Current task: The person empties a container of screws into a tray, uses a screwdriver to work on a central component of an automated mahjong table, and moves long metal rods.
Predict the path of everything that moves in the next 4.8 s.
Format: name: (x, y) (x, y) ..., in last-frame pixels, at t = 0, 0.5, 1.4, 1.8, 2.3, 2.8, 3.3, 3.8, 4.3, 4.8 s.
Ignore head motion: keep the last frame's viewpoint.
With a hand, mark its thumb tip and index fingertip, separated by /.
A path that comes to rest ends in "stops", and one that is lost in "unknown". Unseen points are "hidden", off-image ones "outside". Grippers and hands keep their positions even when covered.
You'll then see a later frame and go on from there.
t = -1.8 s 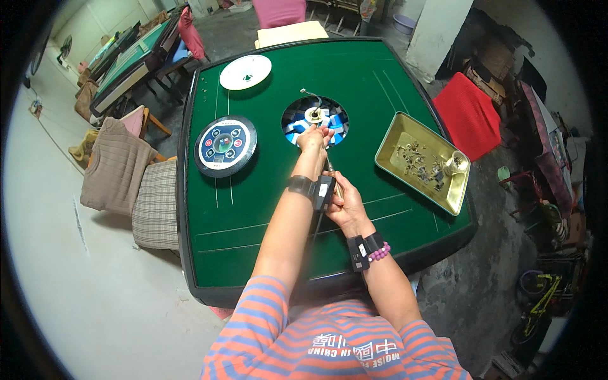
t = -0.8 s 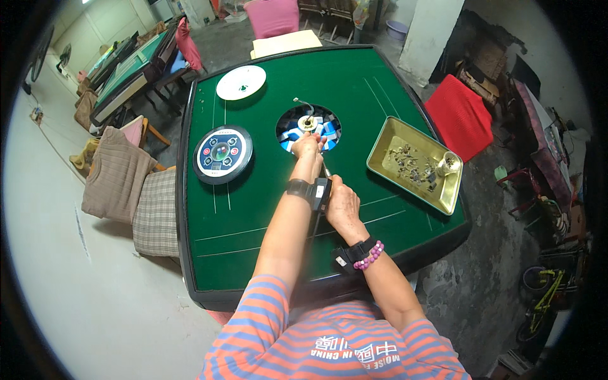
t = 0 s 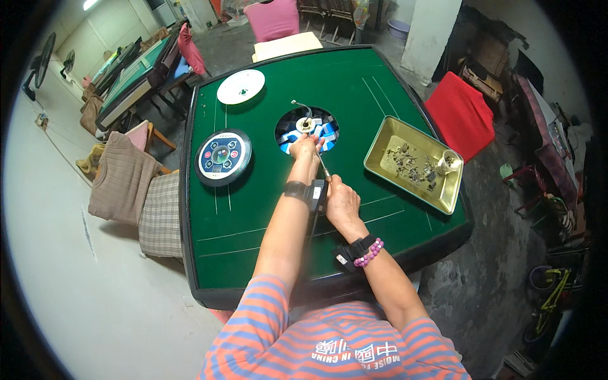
long screwdriver with wooden handle: (326, 172) (323, 169) (327, 170) (329, 171) (330, 168) (331, 169) (350, 175) (351, 206) (357, 213) (360, 217)
left hand: (307, 135)/(307, 131) (297, 126)/(306, 126) (307, 126)/(314, 125) (307, 128)/(314, 126) (306, 127)/(313, 125) (308, 127)/(316, 126) (306, 125)/(312, 124) (314, 144)/(307, 137) (319, 143)/(306, 125) (319, 144)/(308, 126)
right hand: (325, 182)/(333, 184) (333, 175)/(321, 182) (337, 173)/(327, 177) (332, 180)/(335, 179) (331, 179)/(336, 180) (336, 172)/(329, 180) (353, 187)/(351, 195) (364, 225)/(358, 222) (370, 226)/(364, 226) (371, 230)/(366, 229)

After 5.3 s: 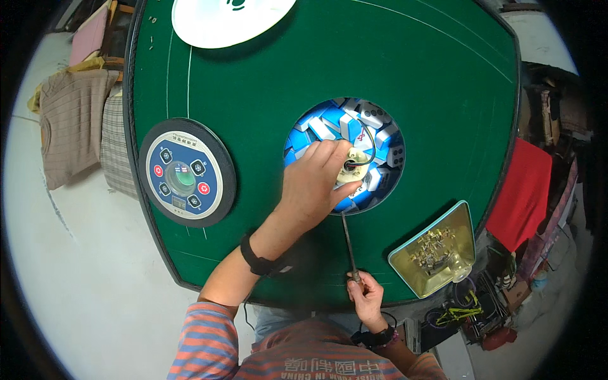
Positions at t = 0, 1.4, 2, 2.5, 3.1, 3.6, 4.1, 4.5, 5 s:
long screwdriver with wooden handle: (351, 258) (351, 232) (350, 239) (348, 235) (347, 230) (343, 229) (343, 229) stops
left hand: (354, 184)/(351, 146) (341, 160)/(357, 150) (335, 162)/(359, 156) (337, 167)/(360, 163) (343, 127)/(358, 121) (346, 127)/(363, 124) (349, 130)/(366, 125) stops
right hand: (348, 283)/(348, 275) (347, 253)/(356, 236) (344, 253)/(349, 243) (341, 249)/(352, 238) (342, 247)/(341, 233) (338, 245)/(337, 234) (341, 245)/(335, 232) (353, 247)/(336, 239) (344, 241)/(353, 238)

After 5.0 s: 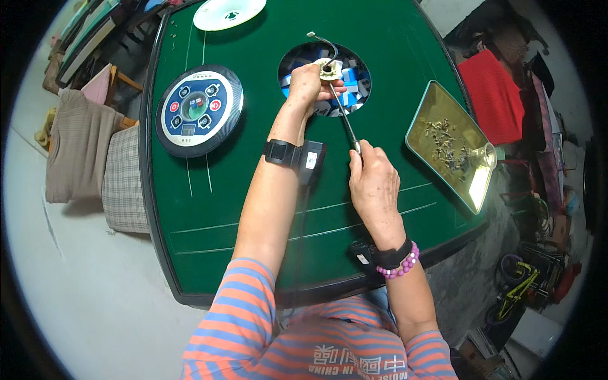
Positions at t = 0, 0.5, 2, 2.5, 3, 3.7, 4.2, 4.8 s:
right hand: (356, 150)/(364, 147) (357, 143)/(343, 152) (367, 176)/(376, 163) (364, 173)/(370, 166) (361, 171)/(370, 164) (359, 171)/(368, 163) (349, 164)/(359, 159) (360, 157)/(376, 146)

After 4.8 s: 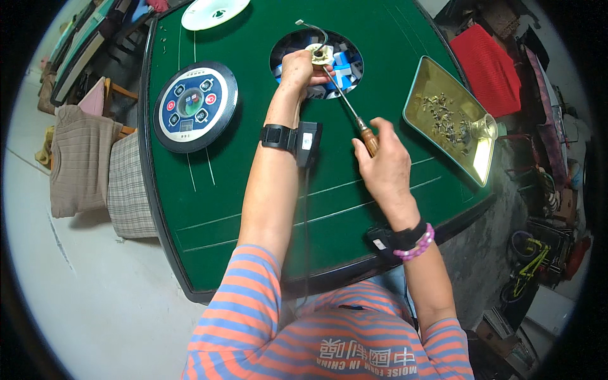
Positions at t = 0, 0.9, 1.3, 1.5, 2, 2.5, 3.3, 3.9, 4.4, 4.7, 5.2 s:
long screwdriver with wooden handle: (357, 118) (357, 119) (351, 116) (354, 116) (352, 116) (347, 122) (353, 119) (347, 119) stops
left hand: (308, 52)/(324, 54) (311, 49)/(328, 53) (313, 50)/(328, 51) (314, 53)/(329, 52) (318, 53)/(322, 62) (327, 72)/(325, 80) (327, 70)/(328, 76) (325, 70)/(327, 72) (321, 69)/(324, 72) (315, 68)/(318, 71) (317, 67)/(316, 66)
right hand: (362, 136)/(376, 124) (361, 137)/(368, 127) (367, 123)/(348, 123) (357, 129)/(351, 127) (358, 128)/(351, 118) (358, 124)/(345, 128) (358, 140)/(364, 118) (348, 137)/(356, 125) (347, 141)/(352, 126) (352, 132)/(346, 127) (358, 129)/(352, 122)

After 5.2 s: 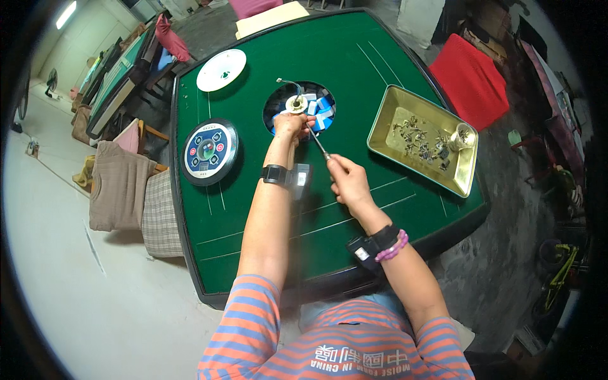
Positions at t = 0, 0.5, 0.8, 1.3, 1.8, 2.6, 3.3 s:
long screwdriver with wooden handle: (326, 155) (326, 153) (329, 153) (334, 154) (376, 198) (394, 205) (398, 195)
left hand: (306, 113)/(306, 111) (297, 116)/(306, 112) (301, 116)/(306, 113) (307, 111)/(308, 113) (298, 113)/(302, 113) (286, 117)/(290, 116) (299, 109)/(305, 114)
right hand: (333, 161)/(332, 156) (330, 168)/(336, 161) (335, 161)/(341, 161) (341, 166)/(344, 154) (386, 217)/(390, 207) (401, 221)/(406, 210) (412, 213)/(416, 199)

